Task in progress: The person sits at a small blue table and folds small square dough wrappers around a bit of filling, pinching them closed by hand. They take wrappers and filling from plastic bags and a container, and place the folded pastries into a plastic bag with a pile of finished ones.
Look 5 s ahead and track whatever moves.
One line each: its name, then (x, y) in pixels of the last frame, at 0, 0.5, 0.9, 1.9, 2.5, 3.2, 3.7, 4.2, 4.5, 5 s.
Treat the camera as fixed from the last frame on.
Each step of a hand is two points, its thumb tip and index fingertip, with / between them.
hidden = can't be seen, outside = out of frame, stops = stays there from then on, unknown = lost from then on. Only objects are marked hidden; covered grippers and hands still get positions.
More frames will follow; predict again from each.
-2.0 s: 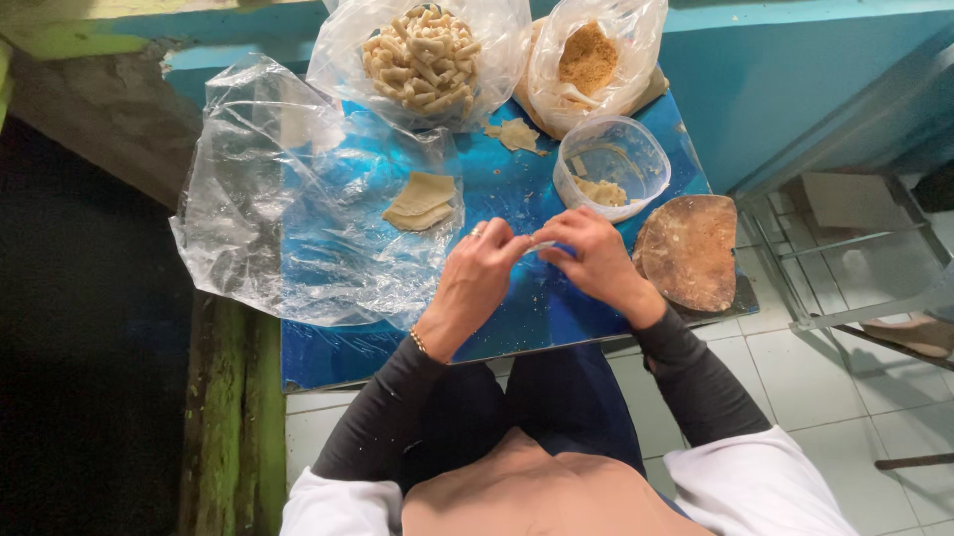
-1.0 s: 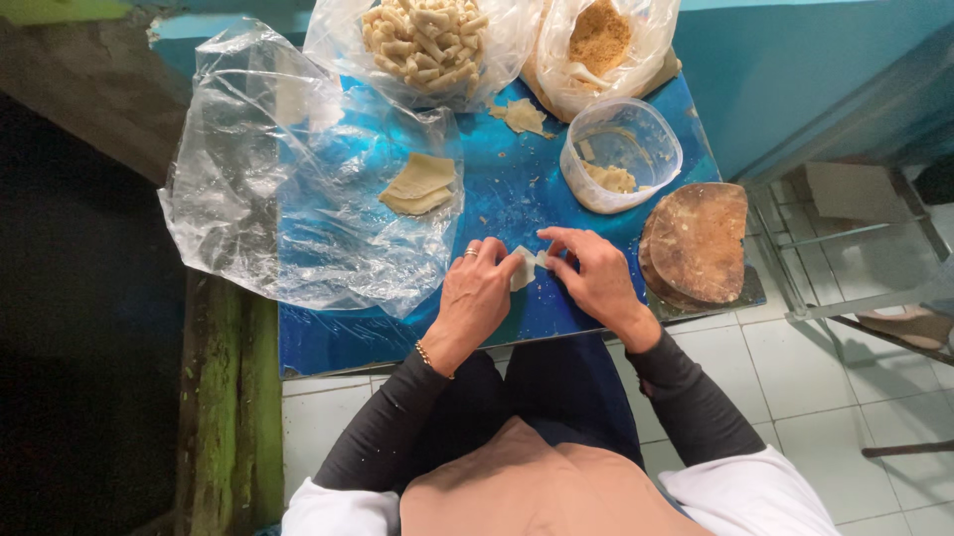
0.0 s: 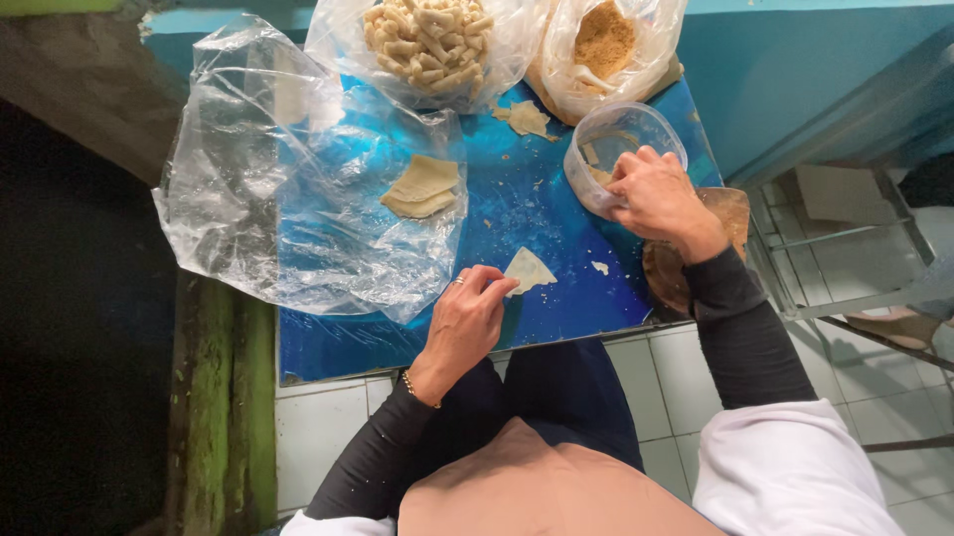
small white plastic spoon: (592, 80) (592, 80) (592, 80) (594, 81) (599, 57) (615, 65) (615, 63) (615, 61) (553, 225) (540, 260)
left hand: (498, 300)/(514, 283) (498, 298)/(515, 275) (511, 297)/(531, 271) (517, 299)/(529, 277) (513, 300)/(524, 278) (505, 292)/(515, 275) (504, 294)/(512, 276) (504, 289)/(514, 271) (498, 281)/(507, 260) (508, 298)/(525, 273)
right hand: (610, 214)/(609, 201) (577, 247)/(547, 237) (568, 252)/(533, 240) (605, 84)/(613, 68) (615, 41)/(606, 46) (661, 65)/(641, 65) (593, 74)/(582, 67) (657, 62)/(646, 62) (594, 220)/(583, 216) (571, 252)/(561, 245)

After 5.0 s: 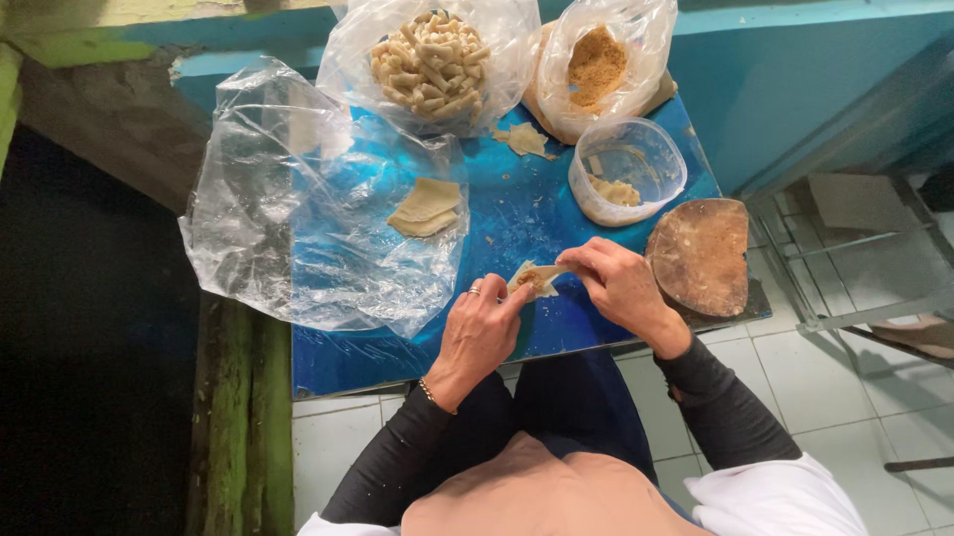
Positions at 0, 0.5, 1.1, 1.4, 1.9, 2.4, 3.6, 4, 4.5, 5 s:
small white plastic spoon: (543, 274) (623, 99) (592, 86) stops
left hand: (513, 312)/(529, 288) (514, 322)/(527, 294) (502, 300)/(498, 300) (505, 295)/(503, 295) (523, 301)/(521, 295) (522, 288)/(520, 285) (524, 290)/(522, 287) (519, 277)/(518, 268) (522, 277)/(519, 264) (520, 276)/(524, 257)
right hand: (573, 266)/(563, 259) (663, 101)/(649, 94) (573, 252)/(573, 251) (554, 292)/(558, 287) (539, 309)/(539, 289) (533, 294)/(535, 287) (533, 280)/(537, 274) (533, 282)/(535, 276) (535, 278)/(538, 274) (540, 264)/(539, 259)

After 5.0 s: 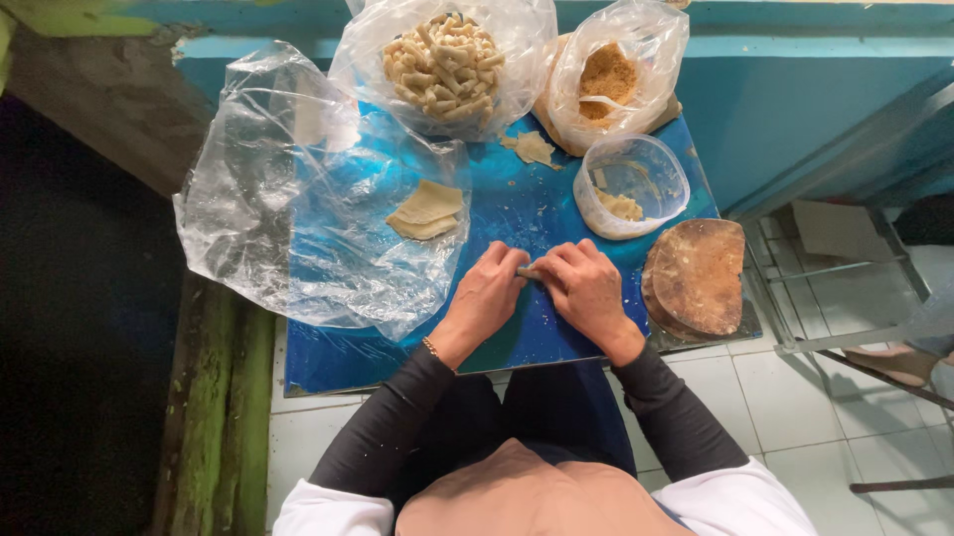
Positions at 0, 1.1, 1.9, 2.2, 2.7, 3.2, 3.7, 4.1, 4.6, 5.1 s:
square dough wrapper: hidden hidden (436, 209) (481, 228) (531, 254) (532, 261) (529, 268) (532, 275) (530, 284) (540, 309)
left hand: (518, 282)/(523, 264) (537, 274)/(526, 281) (411, 220)/(411, 211) (458, 232)/(436, 189) (502, 264)/(514, 251) (501, 273)/(507, 269) (502, 274)/(503, 274) (500, 278)/(500, 280) (525, 265)/(521, 260) (529, 295)/(532, 290)
right hand: (538, 272)/(538, 267) (440, 85)/(437, 75) (441, 184)/(443, 186) (488, 198)/(480, 223) (555, 254)/(540, 242) (562, 285)/(543, 263) (543, 316)/(506, 293) (555, 313)/(522, 287) (538, 284)/(536, 274) (559, 314)/(544, 294)

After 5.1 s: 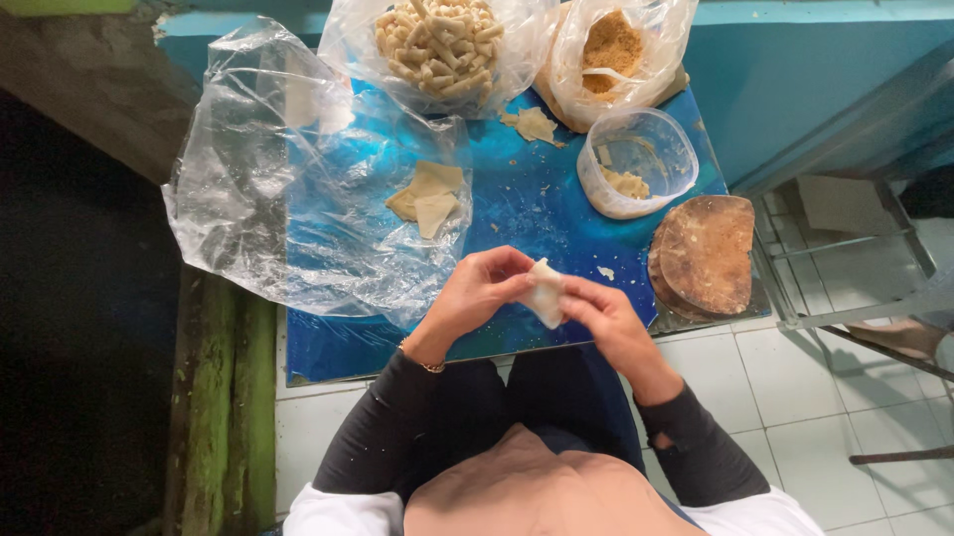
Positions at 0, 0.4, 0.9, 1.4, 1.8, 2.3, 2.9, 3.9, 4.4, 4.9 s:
square dough wrapper: (544, 292) (507, 269) (458, 237) (457, 256) (492, 256) (520, 278) stops
left hand: (532, 278)/(536, 273) (500, 256)/(497, 246) (450, 229)/(456, 220) (446, 238)/(452, 228) (496, 248)/(499, 236) (511, 257)/(526, 241) (498, 291)/(510, 279) stops
right hand: (564, 296)/(547, 276) (580, 321)/(551, 288) (526, 226)/(488, 213) (537, 265)/(507, 247) (556, 280)/(525, 262) (564, 295)/(535, 275) (634, 212)/(634, 187) (558, 264)/(516, 252) (570, 275)/(533, 267) (610, 72)/(613, 64)

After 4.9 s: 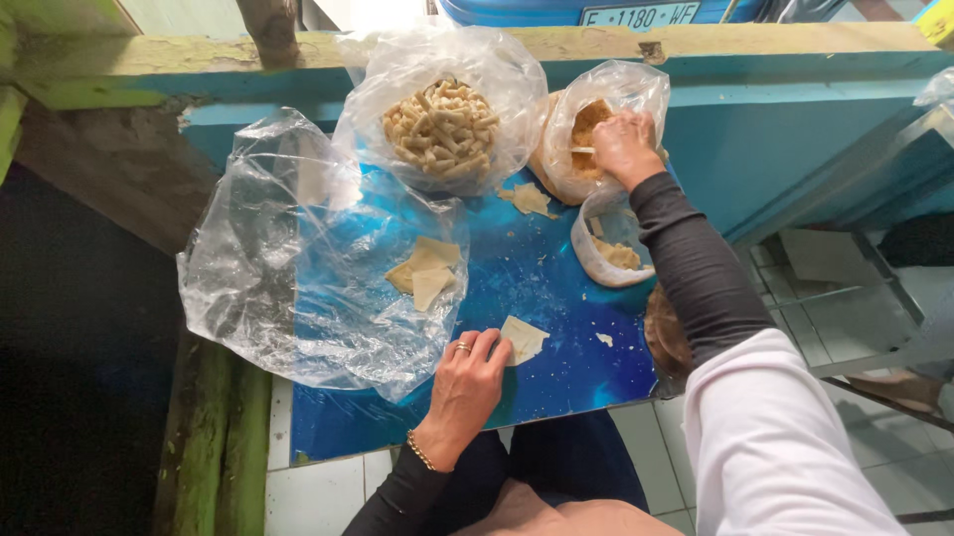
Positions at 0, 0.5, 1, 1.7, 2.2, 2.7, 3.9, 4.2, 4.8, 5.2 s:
small white plastic spoon: (584, 150) (598, 142) (542, 286) (527, 335) (574, 193) (599, 160) stops
left hand: (497, 359)/(504, 342) (494, 360)/(506, 337) (483, 361)/(489, 342) (493, 362)/(511, 343) (497, 363)/(488, 354) (498, 355)/(489, 358) (514, 366)/(515, 357) (504, 352)/(507, 350) (509, 349)/(505, 341) (520, 363)/(515, 365)
right hand: (595, 148)/(598, 141) (622, 130)/(621, 133) (570, 272)/(565, 269) (567, 341)/(544, 327) (611, 193)/(608, 190) (550, 300)/(553, 292) (531, 372)/(526, 344) (525, 358)/(522, 346) (529, 371)/(526, 358) (533, 362)/(536, 356)

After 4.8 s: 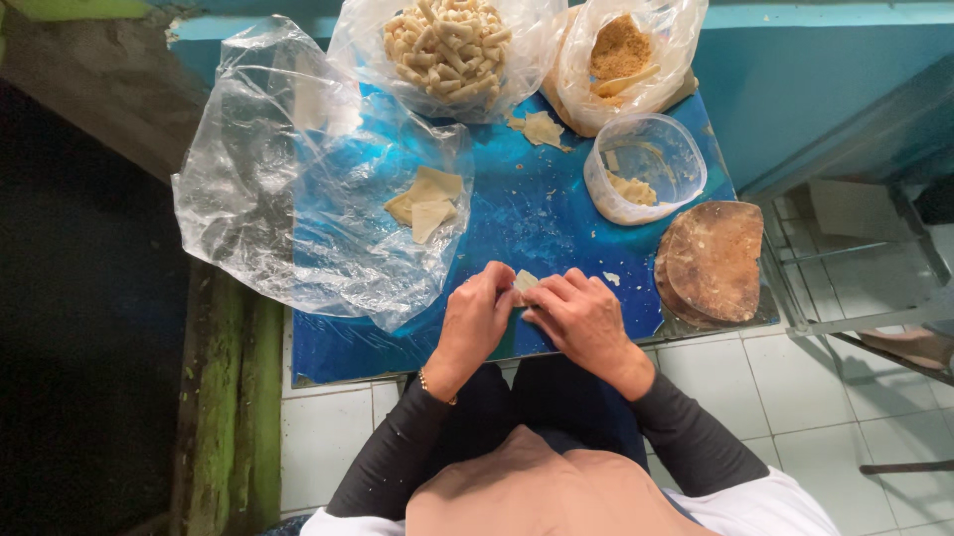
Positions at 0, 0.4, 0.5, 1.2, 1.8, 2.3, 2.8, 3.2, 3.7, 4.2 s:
square dough wrapper: (523, 287) (531, 297) (533, 296) (531, 291) (527, 291) (526, 263) hidden hidden hidden hidden
square dough wrapper: (431, 219) (431, 219) (431, 219) (431, 219) (431, 219) (431, 219) (431, 219) (436, 210) (490, 224) (557, 292)
left hand: (514, 288)/(510, 280) (524, 303)/(519, 305) (522, 297)/(517, 297) (515, 300)/(517, 301) (519, 299)/(520, 283) (523, 281)/(519, 279) (528, 287)/(525, 291) (534, 288)/(531, 287) (466, 258)/(453, 234) (531, 290)/(523, 261)
right hand: (533, 310)/(531, 297) (538, 302)/(542, 296) (539, 301)/(538, 292) (535, 310)/(538, 297) (537, 297)/(538, 287) (541, 270)/(533, 256) (436, 35)/(429, 20) (446, 218)/(445, 215) (520, 220)/(498, 219) (572, 291)/(564, 274)

